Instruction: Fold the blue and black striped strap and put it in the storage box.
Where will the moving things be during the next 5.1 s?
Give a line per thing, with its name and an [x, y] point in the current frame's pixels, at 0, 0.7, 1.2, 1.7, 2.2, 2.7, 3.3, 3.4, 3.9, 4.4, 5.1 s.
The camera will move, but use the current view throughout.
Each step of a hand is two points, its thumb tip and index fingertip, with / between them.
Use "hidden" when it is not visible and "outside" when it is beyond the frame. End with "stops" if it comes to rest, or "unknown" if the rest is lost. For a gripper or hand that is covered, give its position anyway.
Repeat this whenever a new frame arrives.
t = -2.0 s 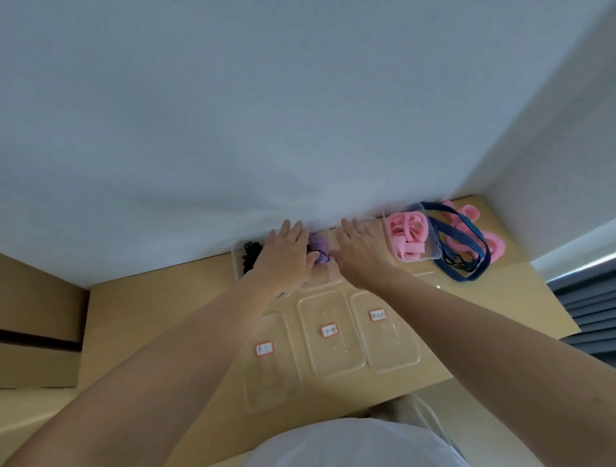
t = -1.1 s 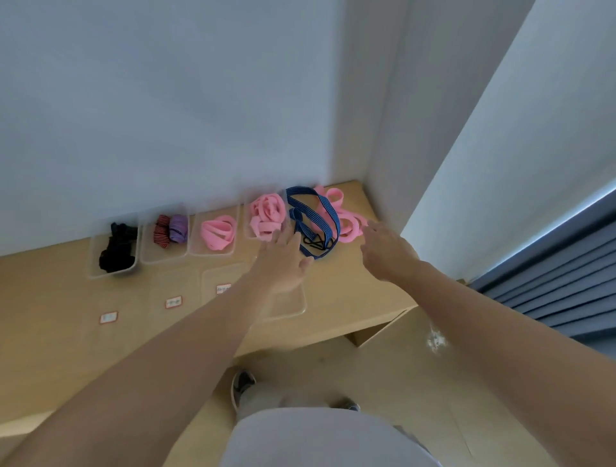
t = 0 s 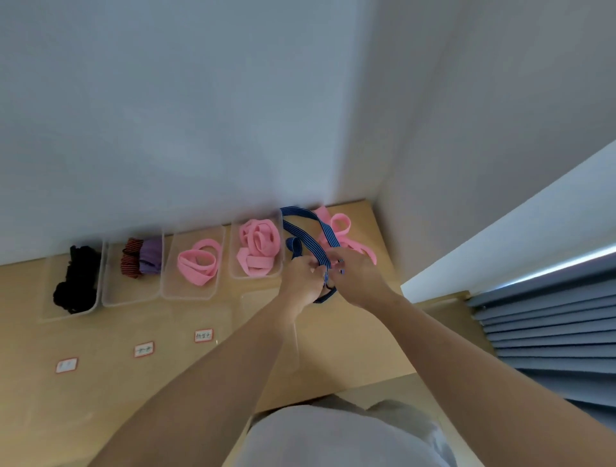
blue and black striped strap with hooks: [313, 246] [312, 252] [341, 230] [367, 233] [406, 210] [446, 230] [444, 229] [430, 226] [363, 241] [367, 258] [345, 236]
left hand: [318, 269]/[321, 278] [303, 209]/[309, 211] [329, 184]/[342, 195] [404, 133]/[408, 118] [446, 127]/[433, 110] [468, 146]/[470, 121] [387, 116]/[400, 124] [370, 113]/[378, 120] [301, 140]/[288, 158] [301, 140]/[313, 104] [277, 132]/[274, 122]
right hand: [335, 269]/[327, 258] [309, 243]/[305, 214] [350, 191]/[344, 179] [399, 119]/[407, 119] [465, 112]/[481, 64] [479, 178]/[479, 202] [459, 129]/[463, 173] [436, 126]/[436, 167] [336, 129]/[305, 119] [331, 131]/[314, 123] [316, 174]/[303, 143]

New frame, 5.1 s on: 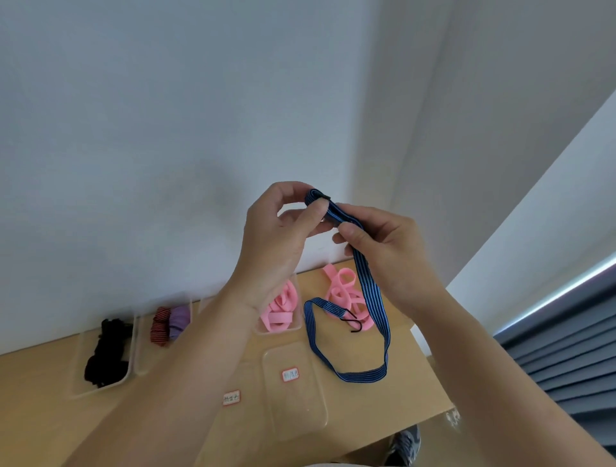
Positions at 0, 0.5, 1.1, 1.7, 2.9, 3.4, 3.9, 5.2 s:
blue and black striped strap with hooks: [366, 274] [375, 278] [364, 243] [353, 235] [327, 201] [353, 183] [364, 217] [378, 239]
left hand: [319, 204]/[314, 198] [314, 205]/[317, 207] [326, 206]/[319, 190] [325, 191]/[322, 186] [312, 169]/[313, 171] [319, 196]/[325, 188] [352, 196]/[344, 198] [374, 208]/[372, 199]
right hand: [345, 229]/[334, 209] [334, 222]/[329, 227] [355, 193]/[339, 187] [342, 188]/[337, 179] [343, 199]/[333, 190] [379, 166]/[367, 165] [361, 161]/[355, 175] [371, 167]/[353, 202]

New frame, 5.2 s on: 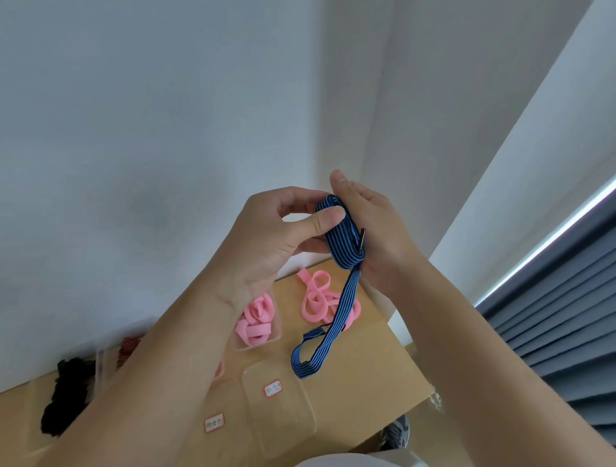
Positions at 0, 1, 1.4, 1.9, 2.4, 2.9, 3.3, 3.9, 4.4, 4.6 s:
blue and black striped strap with hooks: [345, 243] [345, 218] [344, 215] [339, 211] [327, 214] [327, 213] [332, 215] [327, 208] [343, 195] [346, 195]
left hand: [337, 214]/[335, 204] [328, 212]/[330, 211] [320, 211]/[326, 195] [320, 214]/[326, 211] [310, 225]/[308, 212] [317, 211]/[321, 217] [317, 218]/[313, 201] [319, 205]/[321, 209] [333, 204]/[325, 181] [326, 203]/[322, 180]
right hand: [330, 172]/[317, 208] [329, 222]/[326, 236] [359, 183]/[344, 236] [337, 212]/[359, 229] [336, 207]/[327, 245] [337, 204]/[351, 232] [356, 191]/[321, 240] [345, 197]/[318, 235] [361, 167]/[361, 228] [363, 163]/[356, 227]

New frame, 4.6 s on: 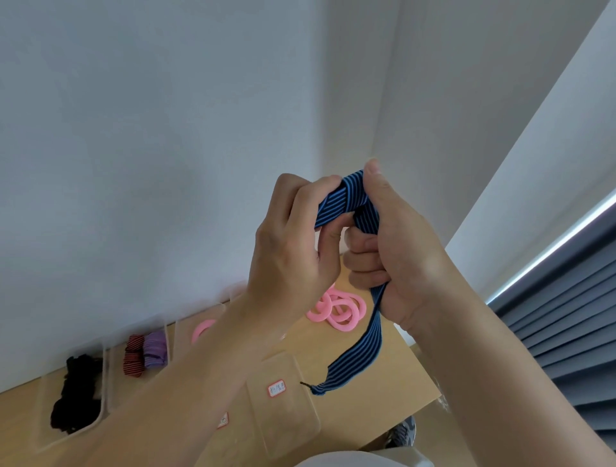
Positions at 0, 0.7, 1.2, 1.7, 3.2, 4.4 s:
blue and black striped strap with hooks: [348, 196] [349, 205] [352, 194] [342, 179] [333, 193] [357, 199]
left hand: [329, 205]/[324, 181] [359, 215]/[347, 169] [344, 184]/[352, 215] [322, 171]/[346, 195] [315, 199]/[315, 181] [341, 205]/[334, 211]
right hand: [366, 163]/[358, 232] [358, 182]/[345, 227] [371, 143]/[351, 209] [361, 172]/[349, 211] [355, 174]/[334, 237] [356, 177]/[342, 224]

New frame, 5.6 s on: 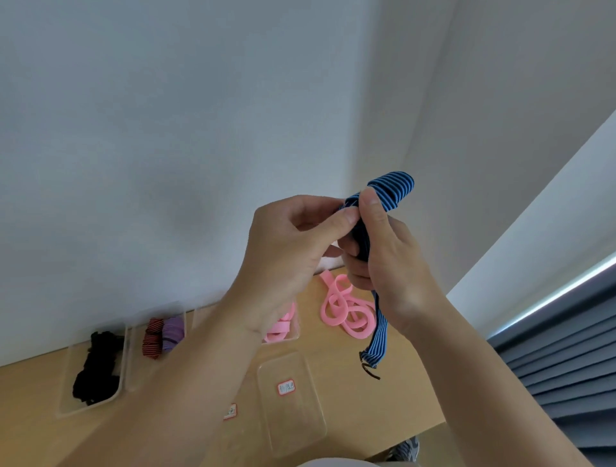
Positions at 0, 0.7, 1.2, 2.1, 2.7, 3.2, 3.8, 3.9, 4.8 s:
blue and black striped strap with hooks: [380, 195] [359, 203] [352, 191] [333, 217] [329, 298] [345, 331] [356, 274] [361, 271] [367, 231]
left hand: [350, 210]/[350, 206] [338, 182]/[335, 161] [361, 193]/[342, 169] [308, 182]/[316, 191] [321, 254]/[318, 273] [332, 297]/[330, 321] [348, 245]/[341, 271] [352, 242]/[346, 265] [344, 214]/[364, 216]
right hand: [365, 189]/[355, 247] [338, 210]/[330, 245] [371, 209]/[373, 200] [320, 242]/[324, 276] [324, 229]/[360, 242] [368, 215]/[374, 225] [382, 329]/[371, 331] [379, 323]/[372, 330] [382, 245]/[347, 264]

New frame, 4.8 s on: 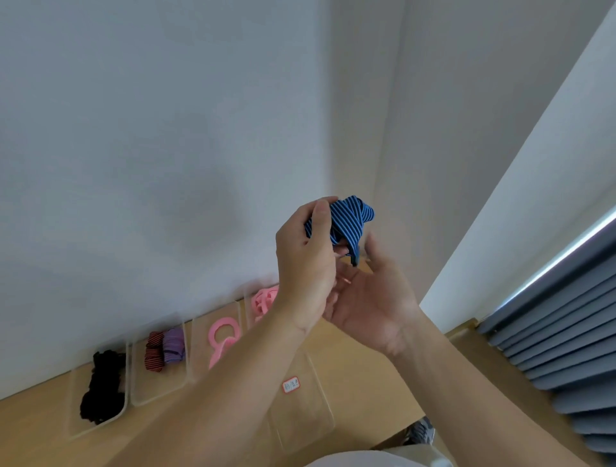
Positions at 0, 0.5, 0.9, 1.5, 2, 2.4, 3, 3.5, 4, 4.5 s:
blue and black striped strap with hooks: [345, 221] [351, 238] [356, 261] [349, 254] [305, 251] [309, 270] [314, 279] [314, 249] [329, 248] [309, 270]
left hand: [319, 207]/[339, 207] [343, 240]/[358, 223] [349, 277]/[364, 248] [366, 254]/[358, 242] [324, 242]/[307, 237] [319, 255]/[303, 249] [312, 242]/[307, 261] [319, 225]/[309, 248] [314, 218]/[327, 253] [323, 279]/[305, 267]
right hand: [362, 234]/[328, 256] [377, 236]/[360, 238] [367, 259]/[364, 253] [377, 258]/[383, 263] [382, 247]/[386, 262] [386, 234]/[375, 241] [341, 243]/[335, 253] [346, 223]/[341, 241] [350, 236]/[346, 249] [360, 236]/[355, 247]

